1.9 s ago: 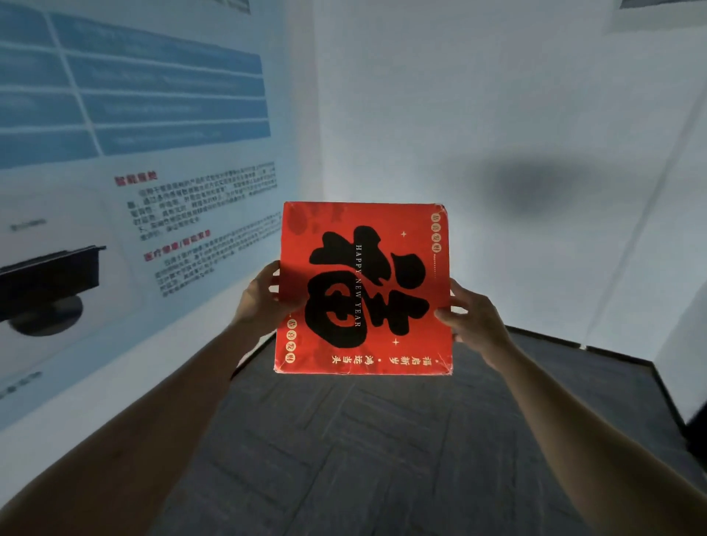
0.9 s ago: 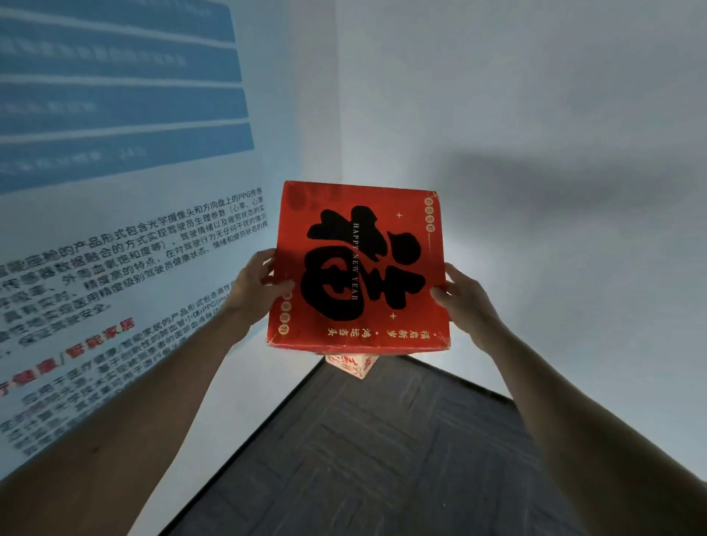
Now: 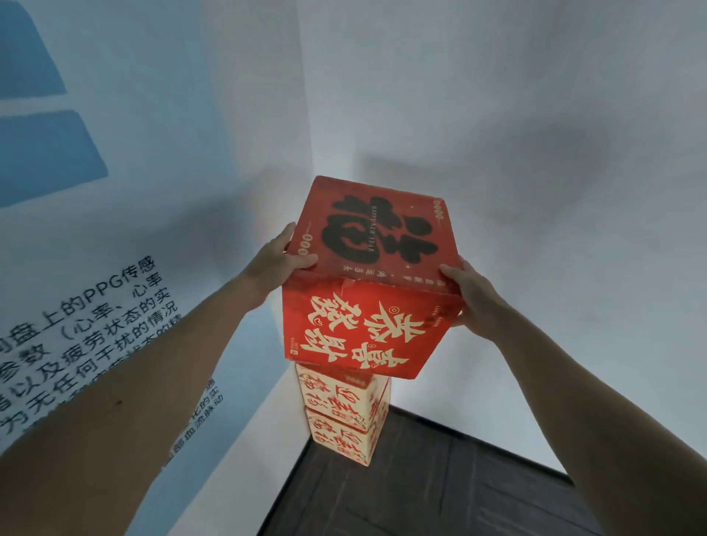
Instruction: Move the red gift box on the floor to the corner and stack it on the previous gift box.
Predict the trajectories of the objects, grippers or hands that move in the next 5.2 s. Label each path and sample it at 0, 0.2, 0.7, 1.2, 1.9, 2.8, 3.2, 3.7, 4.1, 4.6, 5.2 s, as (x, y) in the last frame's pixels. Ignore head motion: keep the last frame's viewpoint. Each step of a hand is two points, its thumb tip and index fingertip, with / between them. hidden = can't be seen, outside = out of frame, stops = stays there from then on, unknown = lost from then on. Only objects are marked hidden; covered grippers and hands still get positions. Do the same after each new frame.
red gift box with black 福 character: (372, 276) (359, 253) (341, 280) (341, 289) (334, 283) (357, 261) hidden hidden hidden hidden hidden
left hand: (323, 251)/(319, 235) (315, 243)/(310, 233) (310, 284)/(309, 267) (307, 306)/(312, 294) (316, 320)/(324, 301) (490, 294)/(488, 298) outside unknown
right hand: (434, 259)/(432, 257) (409, 252)/(407, 251) (375, 296)/(379, 295) (369, 314)/(374, 313) (360, 309)/(369, 307) (522, 328)/(516, 335) outside unknown

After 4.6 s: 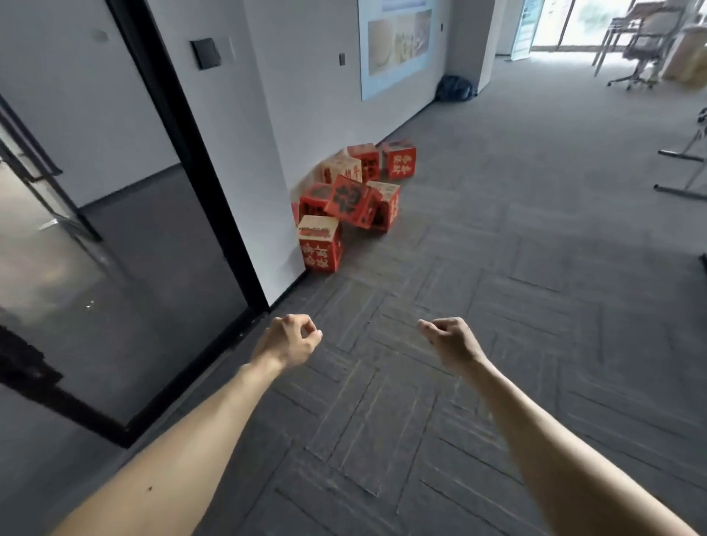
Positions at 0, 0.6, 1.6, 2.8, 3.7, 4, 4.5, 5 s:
red gift box with 恭喜發財 lettering: (352, 202) (352, 202) (352, 202) (356, 199) (356, 198) (368, 173) (425, 142) (520, 125)
left hand: (321, 332)/(315, 343) (349, 196)/(346, 202) (352, 141)/(351, 143) (345, 162)/(342, 164) (345, 158)/(343, 160) (354, 133)/(352, 135) (404, 105)/(403, 106) (488, 86)/(488, 87)
right hand: (419, 324)/(438, 341) (394, 202)/(397, 208) (388, 142)/(387, 145) (376, 174)/(379, 179) (371, 172)/(373, 176) (381, 150)/(384, 152) (430, 122)/(434, 125) (509, 106)/(516, 110)

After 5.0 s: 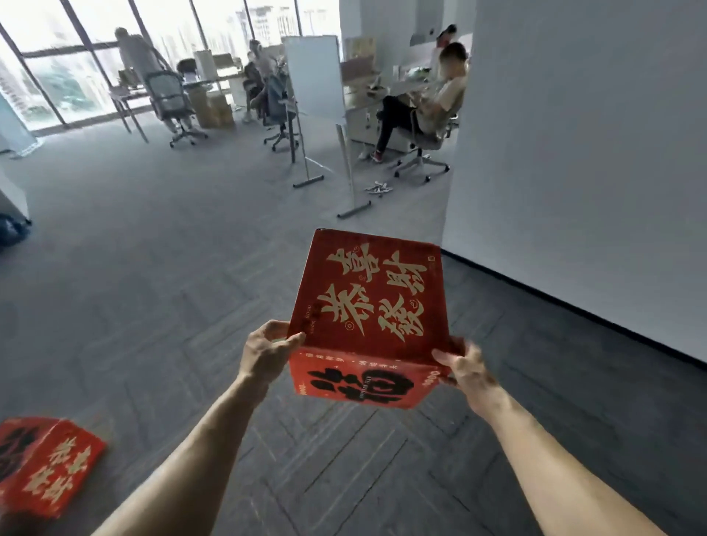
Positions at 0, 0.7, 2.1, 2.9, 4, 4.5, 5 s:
red gift box with 恭喜發財 lettering: (369, 317) outside hidden hidden hidden hidden hidden
left hand: (307, 336)/(299, 333) (627, 200)/(620, 199) outside unknown
right hand: (430, 350)/(439, 341) outside unknown

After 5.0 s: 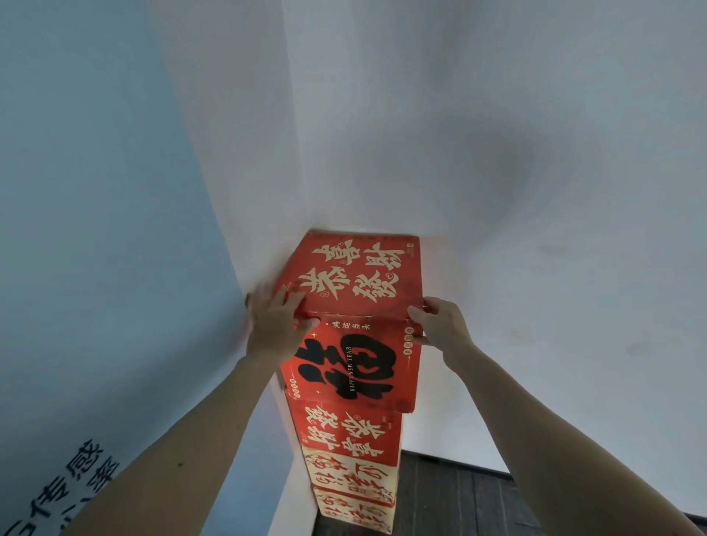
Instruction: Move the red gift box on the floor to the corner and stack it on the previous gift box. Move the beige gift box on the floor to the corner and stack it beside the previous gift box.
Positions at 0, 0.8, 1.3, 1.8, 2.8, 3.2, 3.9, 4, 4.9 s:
left hand: (316, 315)/(301, 294) (355, 281)/(348, 281) outside unknown
right hand: (410, 302)/(411, 303) (418, 302)/(426, 301) outside unknown

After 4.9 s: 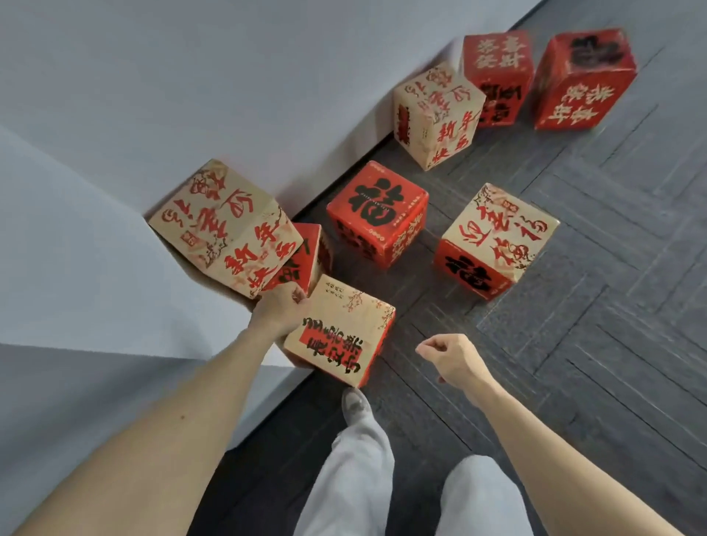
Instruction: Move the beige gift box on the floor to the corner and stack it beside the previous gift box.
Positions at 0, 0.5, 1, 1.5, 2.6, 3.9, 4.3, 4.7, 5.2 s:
beige gift box with calligraphy: (340, 330) (340, 330) (343, 333) (347, 335) (365, 116) (520, 472) hidden hidden hidden
left hand: (307, 298)/(305, 302) (314, 296)/(310, 291) (312, 312)/(304, 301) (313, 318)/(312, 312) (255, 14)/(252, 36) unknown
right hand: (421, 344)/(418, 354) (387, 316)/(384, 321) (379, 333)/(391, 329) (379, 337)/(379, 334) (447, 32)/(459, 41) unknown

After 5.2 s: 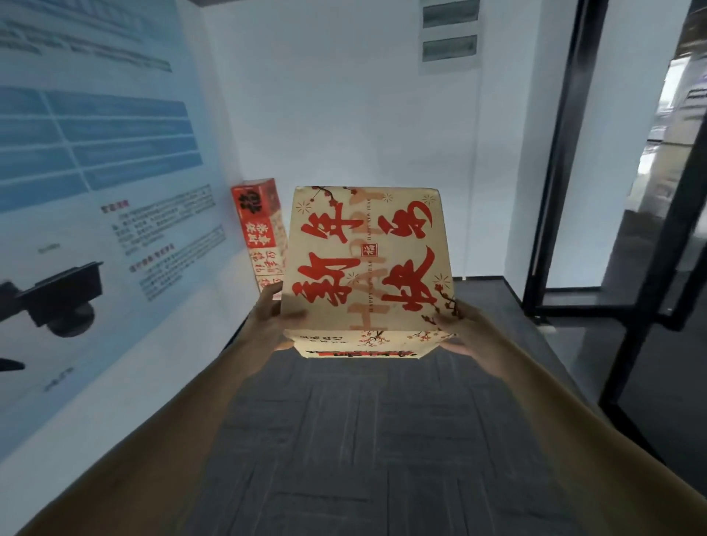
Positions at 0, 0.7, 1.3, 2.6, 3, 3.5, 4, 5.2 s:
beige gift box with calligraphy: (368, 272) (324, 212) (321, 195) (300, 214) (301, 234) (304, 259) (305, 269) (301, 257)
left hand: (314, 324)/(302, 284) (295, 228)/(284, 218) (302, 202)/(294, 198) (288, 215)/(284, 215) (289, 237)/(285, 238) (292, 263)/(289, 263) (292, 273)/(290, 272) (294, 261)/(295, 262)
right hand: (429, 321)/(428, 305) (351, 232)/(350, 225) (341, 201)/(341, 198) (312, 215)/(311, 216) (310, 238)/(312, 239) (313, 266)/(314, 266) (312, 275)/(314, 275) (313, 261)/(313, 264)

